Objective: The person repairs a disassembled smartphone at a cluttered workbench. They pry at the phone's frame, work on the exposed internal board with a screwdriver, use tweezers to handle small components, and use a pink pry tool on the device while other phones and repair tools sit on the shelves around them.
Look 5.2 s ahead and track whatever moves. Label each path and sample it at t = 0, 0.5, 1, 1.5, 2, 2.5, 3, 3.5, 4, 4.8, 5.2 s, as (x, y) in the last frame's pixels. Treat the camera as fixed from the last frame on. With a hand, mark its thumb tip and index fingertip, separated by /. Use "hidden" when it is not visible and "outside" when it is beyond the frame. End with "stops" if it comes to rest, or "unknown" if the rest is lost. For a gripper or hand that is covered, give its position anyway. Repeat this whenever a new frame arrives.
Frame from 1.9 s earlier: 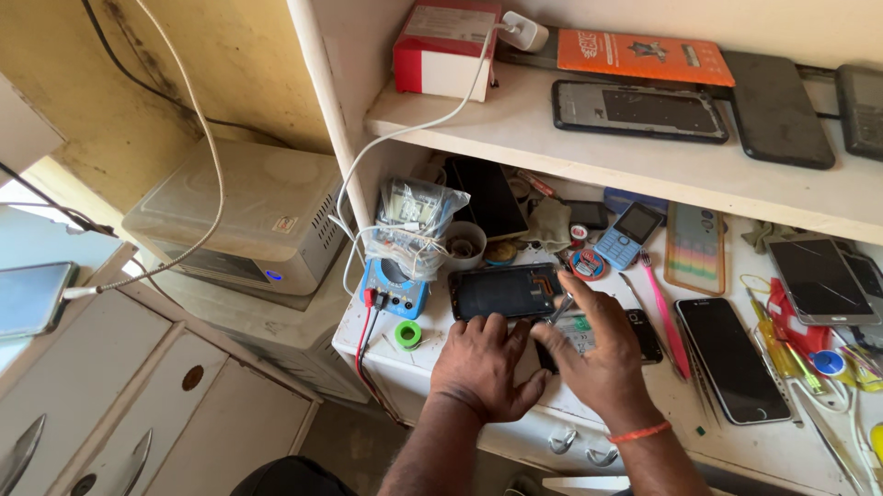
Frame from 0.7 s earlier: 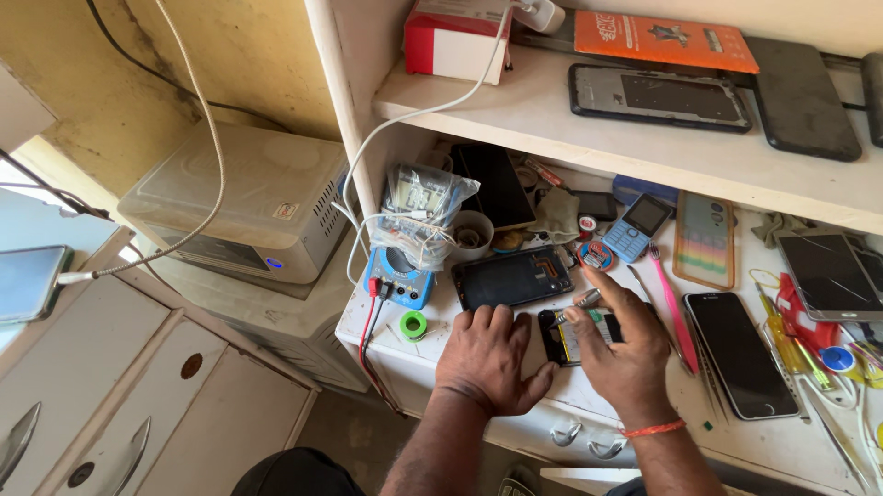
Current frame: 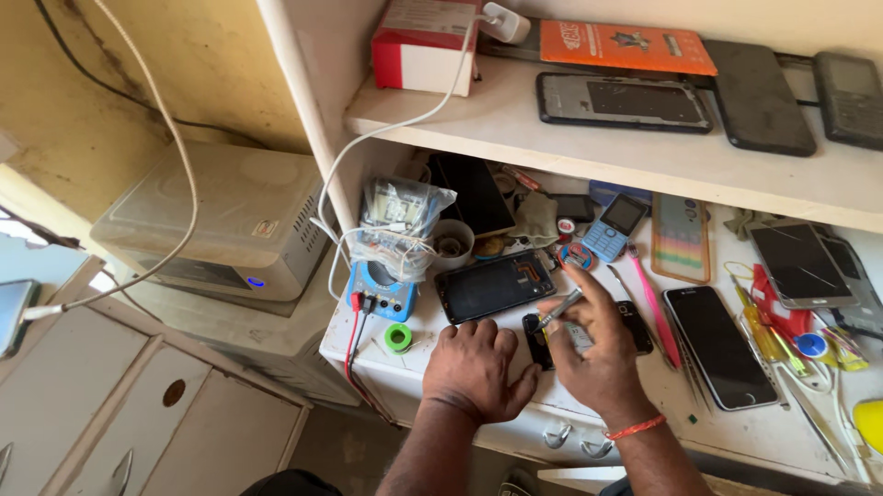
silver precision screwdriver: (560, 309) (560, 304) (559, 305) (563, 310) (571, 302) (580, 311) (587, 311) (571, 317) (604, 312) (601, 314) (559, 323)
left hand: (532, 373)/(503, 350) (530, 370)/(502, 352) (530, 370)/(502, 352) (530, 370)/(504, 352) (532, 368)/(506, 352) (529, 370)/(503, 353) (528, 369)/(502, 352) (513, 360)/(503, 347) stops
right hand: (546, 325)/(568, 267) (540, 319)/(561, 267) (544, 318)/(567, 265) (556, 317)/(569, 265) (556, 307)/(581, 256) (571, 310)/(594, 269) (584, 309)/(609, 271) (564, 317)/(584, 276) (600, 309)/(627, 272) (597, 310)/(622, 272) (557, 321)/(576, 279)

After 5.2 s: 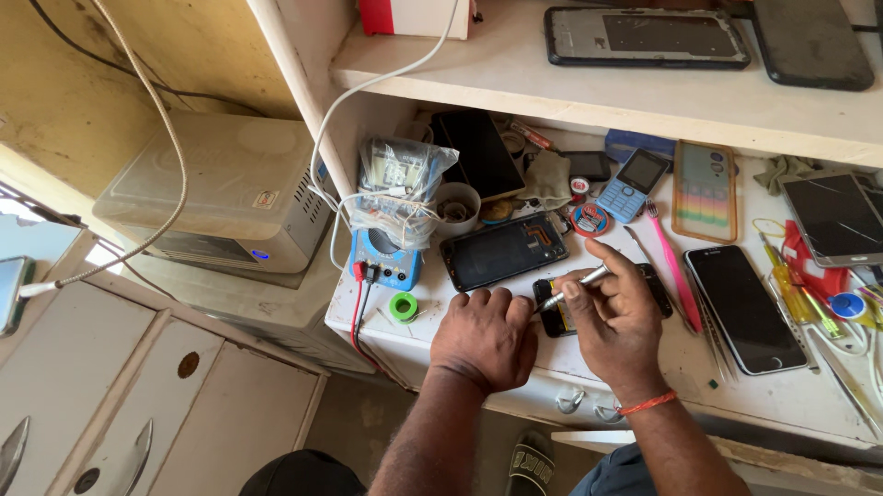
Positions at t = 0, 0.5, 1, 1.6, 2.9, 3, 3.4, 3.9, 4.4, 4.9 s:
silver precision screwdriver: (573, 288) (613, 278) (612, 280) (622, 276) (595, 271) (587, 276) (647, 257) (597, 242) (589, 248) (589, 248)
left hand: (530, 331)/(518, 314) (530, 329)/(516, 315) (540, 338)/(531, 305) (540, 342)/(541, 291) (534, 341)/(514, 322) (543, 346)/(511, 319) (552, 346)/(513, 315) (548, 347)/(513, 317) (536, 341)/(514, 317) (526, 340)/(513, 319)
right hand: (570, 287)/(590, 243) (607, 276)/(635, 235) (609, 274)/(635, 236) (600, 280)/(615, 241) (593, 292)/(602, 246) (577, 292)/(592, 244) (650, 261)/(676, 253) (578, 278)/(583, 247) (595, 326)/(574, 289) (588, 336)/(575, 264)

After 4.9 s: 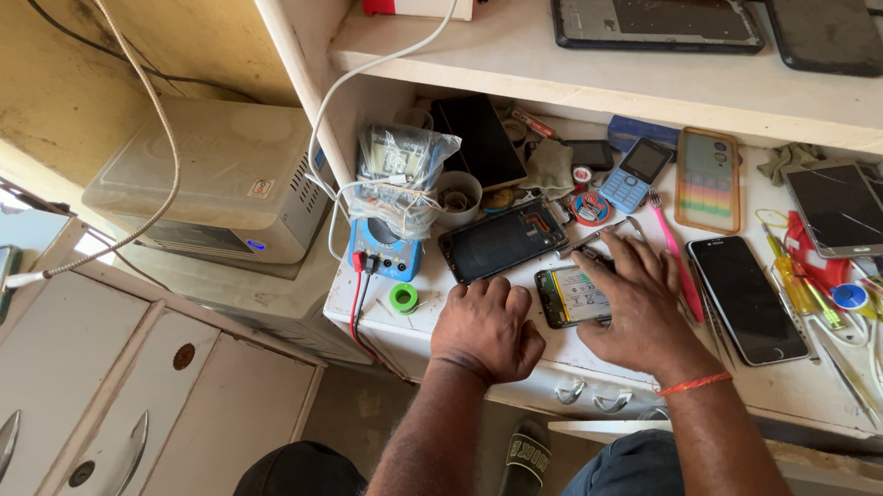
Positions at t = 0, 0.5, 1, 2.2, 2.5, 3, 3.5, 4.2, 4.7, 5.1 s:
opened smartphone with exposed battery: (599, 292) (605, 295) (607, 294) (620, 290) (622, 272) (660, 240) (598, 274) (596, 295) (610, 298) (617, 299)
left hand: (526, 331)/(513, 310) (528, 330)/(514, 310) (529, 328)/(515, 311) (527, 329)/(515, 312) (529, 329)/(516, 311) (530, 329)/(516, 312) (526, 329)/(510, 316) (598, 290)/(580, 254) (606, 305)/(601, 290) (611, 301)/(599, 275)
right hand: (587, 327)/(576, 255) (625, 311)/(614, 269) (633, 308)/(620, 261) (655, 295)/(645, 282) (654, 285)/(640, 276) (654, 270)/(671, 251) (605, 293)/(619, 267) (608, 317)/(618, 291) (619, 320)/(636, 290) (621, 305)/(633, 294)

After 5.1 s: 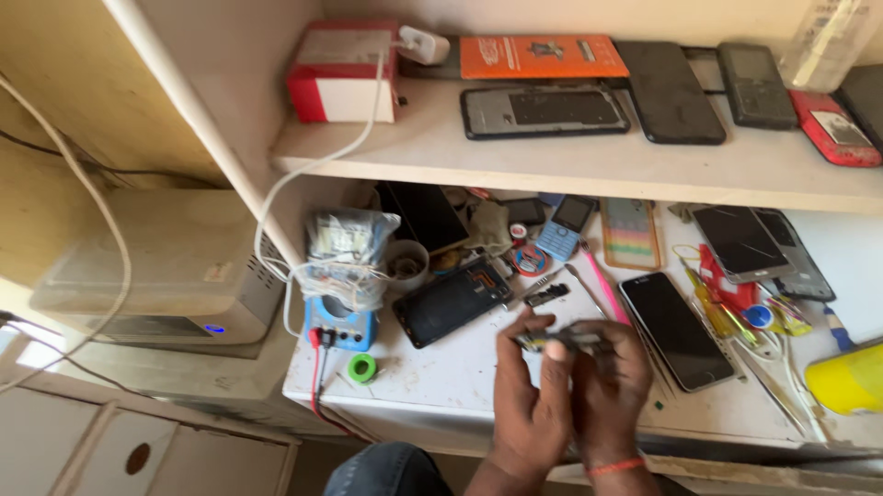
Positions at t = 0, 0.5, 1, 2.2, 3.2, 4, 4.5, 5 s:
opened smartphone with exposed battery: (563, 342) (563, 365) (538, 350) (554, 351) stops
perforated steel tweezers: hidden hidden hidden hidden (645, 329) (703, 309) (685, 381) (698, 367)
left hand: (556, 345)/(544, 321) (560, 375)/(551, 348) (547, 358)/(530, 341) (556, 359)/(544, 339) (561, 359)/(545, 342) (551, 363)/(540, 336) stops
right hand: (572, 346)/(581, 334) (570, 352)/(578, 348) (611, 345)/(607, 315) (598, 340)/(591, 322) (666, 360)/(672, 359) (682, 321)/(675, 298) (624, 369)/(646, 348) (629, 359)/(655, 346)

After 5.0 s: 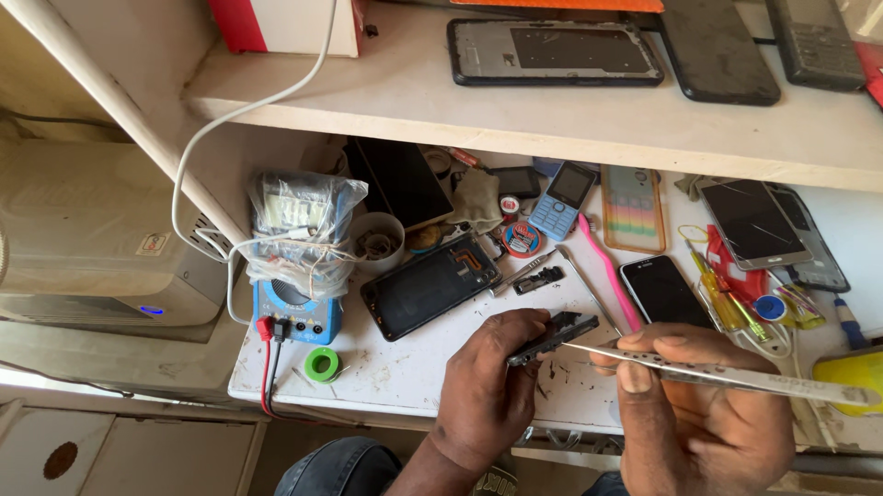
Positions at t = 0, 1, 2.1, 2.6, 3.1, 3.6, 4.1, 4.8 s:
perforated steel tweezers: (717, 373) (712, 369) (690, 339) (696, 337) (713, 355) (700, 359) (683, 331) (718, 348)
right hand: (635, 359)/(668, 346) (632, 356)/(663, 342) (627, 343)/(652, 317) (638, 344)/(662, 318) (633, 352)/(660, 333) (614, 358)/(649, 325) (623, 339)/(648, 314) (633, 352)/(667, 327)

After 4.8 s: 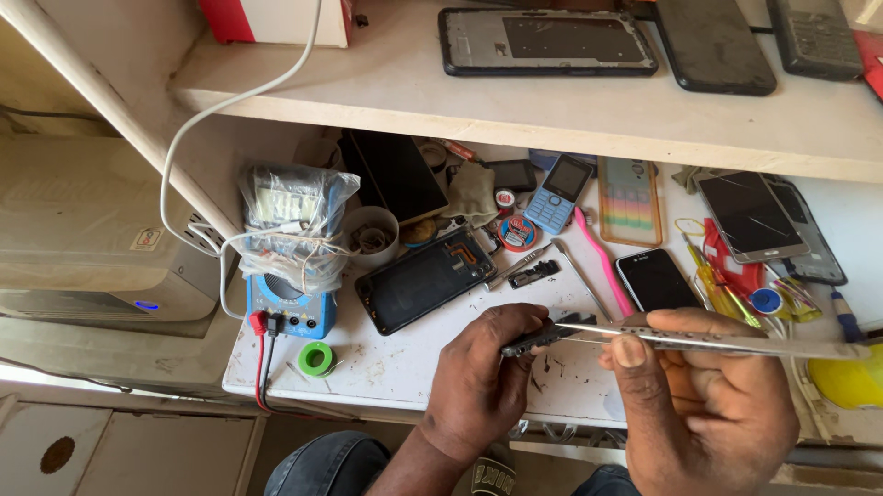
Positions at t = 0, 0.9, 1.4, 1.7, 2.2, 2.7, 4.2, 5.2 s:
opened smartphone with exposed battery: (548, 335) (556, 338) (552, 334) (552, 336) (548, 331) (524, 330) (522, 320) (543, 321)
perforated steel tweezers: (712, 342) (703, 354) (702, 348) (703, 343) (715, 340) (704, 326) (595, 339) (602, 316)
left hand: (538, 347)/(531, 318) (531, 355)/(536, 320) (538, 352)/(535, 317) (554, 353)/(538, 320) (551, 349)/(531, 321) (491, 303)/(500, 291) (465, 298)/(493, 289) (472, 294)/(481, 272)
right hand: (627, 345)/(661, 321) (615, 354)/(645, 323) (620, 346)/(646, 319) (620, 349)/(653, 316) (635, 346)/(665, 320) (690, 316)/(660, 316) (564, 324)/(579, 321) (579, 317)/(589, 315)

